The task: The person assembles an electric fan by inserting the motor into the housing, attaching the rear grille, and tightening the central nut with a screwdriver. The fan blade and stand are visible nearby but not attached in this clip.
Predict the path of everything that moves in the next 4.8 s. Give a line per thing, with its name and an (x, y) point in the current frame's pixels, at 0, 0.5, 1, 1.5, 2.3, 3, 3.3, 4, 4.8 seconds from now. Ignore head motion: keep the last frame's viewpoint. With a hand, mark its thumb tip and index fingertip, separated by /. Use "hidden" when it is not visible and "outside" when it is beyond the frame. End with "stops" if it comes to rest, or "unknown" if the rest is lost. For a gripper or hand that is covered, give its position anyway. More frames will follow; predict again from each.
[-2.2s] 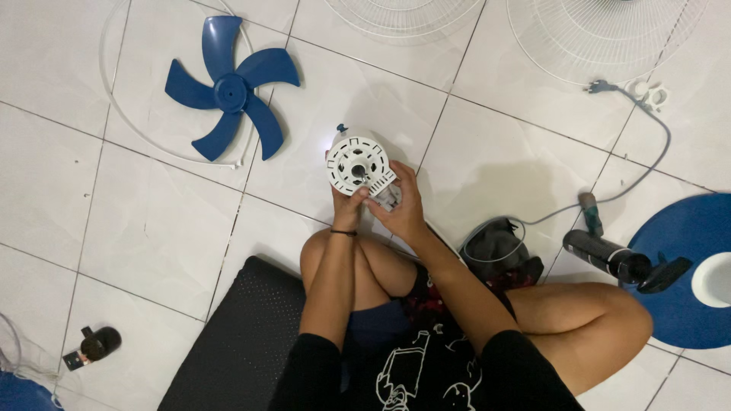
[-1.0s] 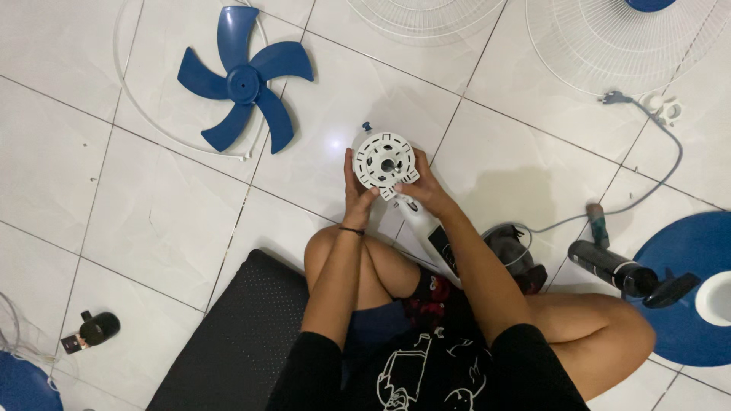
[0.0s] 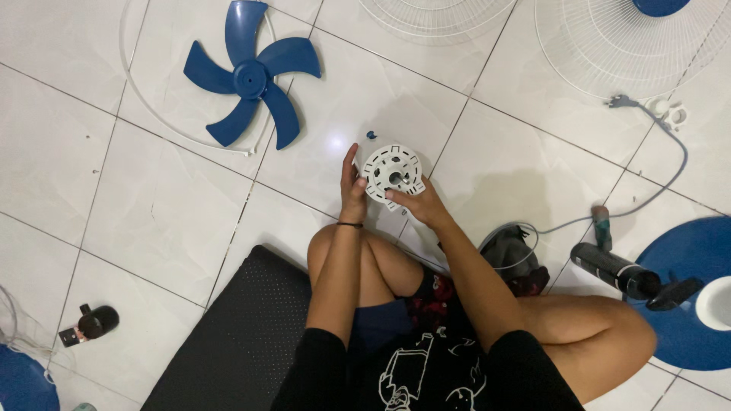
white fan motor head with control column: (393, 178) (394, 177) (387, 183) (382, 193) (390, 177) (386, 170) (383, 169) (380, 162) (446, 181)
left hand: (364, 178)/(355, 144) (364, 173)/(361, 149) (370, 177)/(358, 150) (367, 190)/(359, 161) (372, 199)/(332, 171) (395, 188)/(369, 168) (392, 186)/(379, 170) (386, 177)/(389, 168) (452, 206)/(450, 192)
right hand: (390, 195)/(391, 177) (392, 190)/(394, 173) (397, 218)/(407, 162) (391, 218)/(409, 193) (395, 205)/(404, 193) (396, 200)/(408, 197) (394, 202)/(406, 197) (425, 199)/(428, 163) (476, 176)/(485, 138)

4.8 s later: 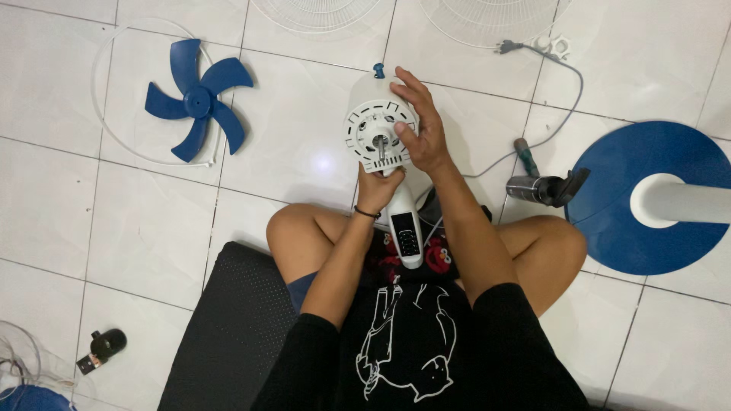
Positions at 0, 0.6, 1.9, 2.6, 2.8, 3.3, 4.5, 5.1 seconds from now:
white fan motor head with control column: (382, 140) (388, 134) (388, 133) (388, 134) (388, 133) (388, 133) (367, 136) (361, 136)
black spray bottle: (543, 190) (543, 190) (543, 190) (543, 190) (543, 190) (543, 190) (543, 190) (572, 195)
left hand: (402, 168)/(397, 155) (398, 162)/(380, 138) (381, 151)/(393, 145) (385, 151)/(382, 140) (385, 151)/(390, 144) (386, 151)/(383, 141) (391, 158)/(368, 141) (395, 162)/(388, 153)
right hand: (394, 123)/(394, 86) (405, 114)/(406, 84) (401, 114)/(404, 82) (402, 114)/(405, 82) (402, 115)/(404, 83) (400, 111)/(401, 80) (455, 192)/(459, 176) (549, 223)/(581, 183)

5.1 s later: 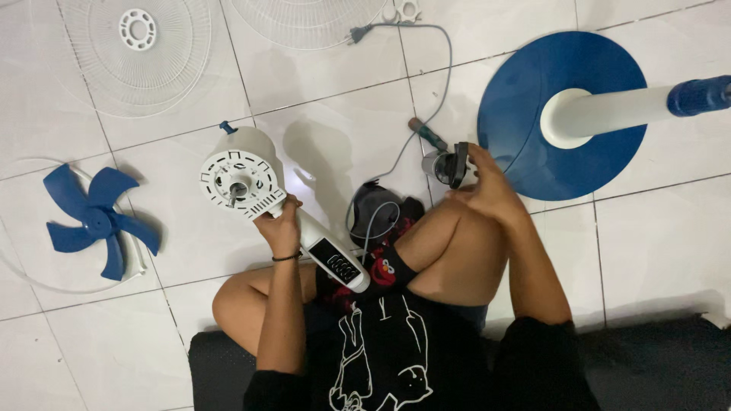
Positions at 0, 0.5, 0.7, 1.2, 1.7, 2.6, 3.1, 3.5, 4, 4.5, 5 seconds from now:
white fan motor head with control column: (246, 188) (248, 182) (248, 180) (247, 181) (251, 179) (256, 180) (258, 184) (258, 182) (263, 180) (273, 173) (276, 179)
black spray bottle: (447, 167) (489, 159) (527, 142) (498, 52) stops
grey power cord with plug: (441, 105) (441, 105) (441, 105) (441, 105) (441, 105) (405, 74) (421, 90) stops
left hand: (292, 196)/(281, 191) (291, 195)/(279, 190) (290, 193)/(278, 188) (289, 193)/(278, 187) (291, 193)/(280, 186) (293, 195)/(283, 188) (295, 195)/(283, 187) (296, 195)/(283, 187) (300, 195)/(280, 187) (306, 191)/(269, 178) (310, 193)/(275, 183)
right hand: (451, 192)/(462, 143) (472, 171)/(494, 145) (503, 151)/(528, 127) (476, 63)/(505, 33) (422, 128)/(431, 117) (406, 85)/(398, 81) (442, 87)/(442, 73) (435, 106)/(438, 95) (429, 101)/(434, 100) (429, 104)/(427, 97) (395, 100)/(396, 89)

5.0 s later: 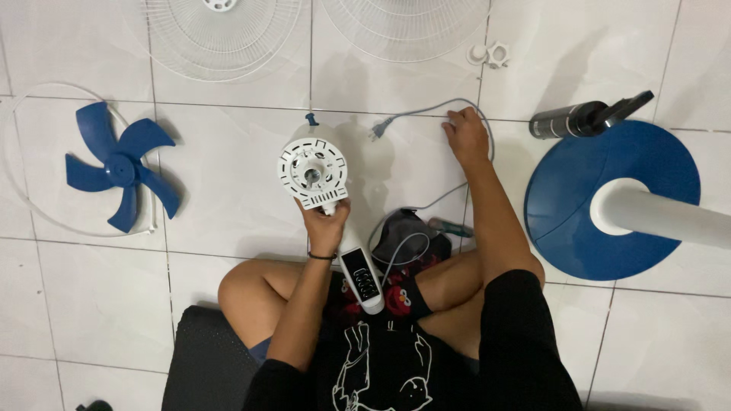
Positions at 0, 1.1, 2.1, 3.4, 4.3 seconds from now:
white fan motor head with control column: (315, 177) (334, 171) (330, 171) (326, 170) (324, 170)
small metal screw: hidden (356, 139) (312, 156) (305, 158) (303, 146)
left hand: (346, 199)/(313, 180) (339, 193)/(319, 173) (354, 195)/(299, 170) (355, 186)/(293, 167) (354, 185)/(291, 167)
right hand: (446, 125)/(450, 116) (370, 147)/(360, 140) (324, 163)/(314, 160) (314, 162)/(311, 159) (310, 150)/(308, 144)

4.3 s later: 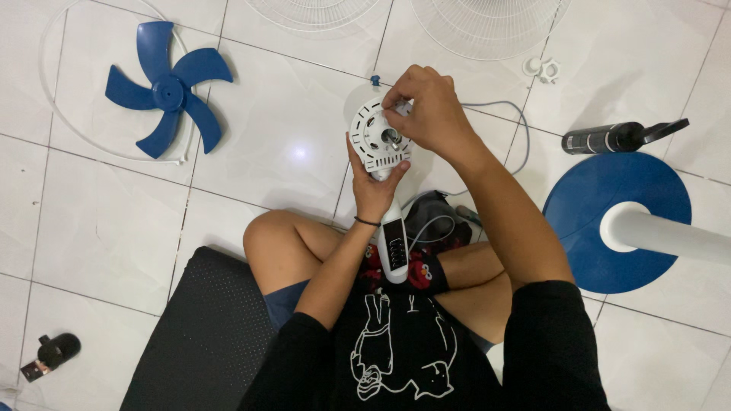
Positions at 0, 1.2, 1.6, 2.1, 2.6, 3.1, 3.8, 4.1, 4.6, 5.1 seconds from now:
green-handled screwdriver: (471, 216) (471, 216) (471, 216) (471, 216) (471, 216) (471, 216) (471, 216) (471, 216) (503, 214) hidden
left hand: (407, 164)/(347, 133) (399, 162)/(343, 135) (400, 162)/(346, 135) (399, 162)/(348, 135) (397, 161)/(349, 135) (396, 161)/(349, 136) (394, 160)/(347, 137) (390, 161)/(349, 141) (387, 162)/(348, 141) (392, 165)/(347, 142)
right hand: (387, 115)/(388, 109) (379, 114)/(378, 108) (389, 119)/(383, 112) (392, 118)/(383, 114) (384, 116)/(384, 113) (382, 118)/(385, 114) (400, 116)/(403, 107) (469, 193)/(470, 179) (481, 207)/(480, 201) (474, 184)/(497, 167)

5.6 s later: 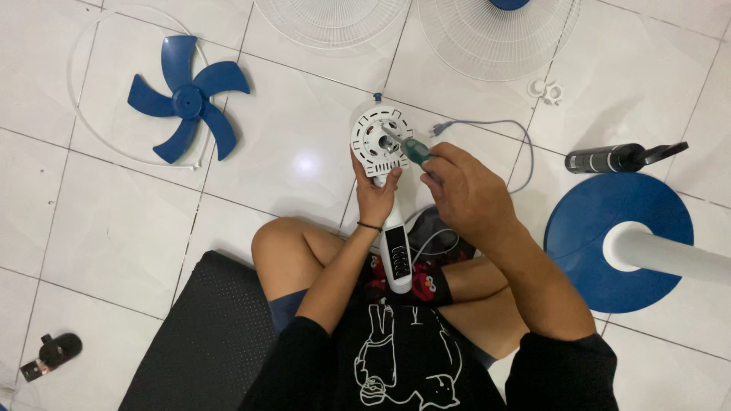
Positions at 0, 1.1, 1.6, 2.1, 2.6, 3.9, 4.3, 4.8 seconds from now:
green-handled screwdriver: (411, 148) (424, 134) (418, 140) (399, 135) (399, 134) (406, 136) (414, 142) (406, 146)
right hand: (423, 174)/(433, 158) (419, 171)/(428, 155) (415, 171)/(421, 148) (417, 162)/(417, 139) (423, 163)/(414, 138) (421, 165)/(408, 144) (421, 161)/(412, 139) (413, 157)/(417, 134)

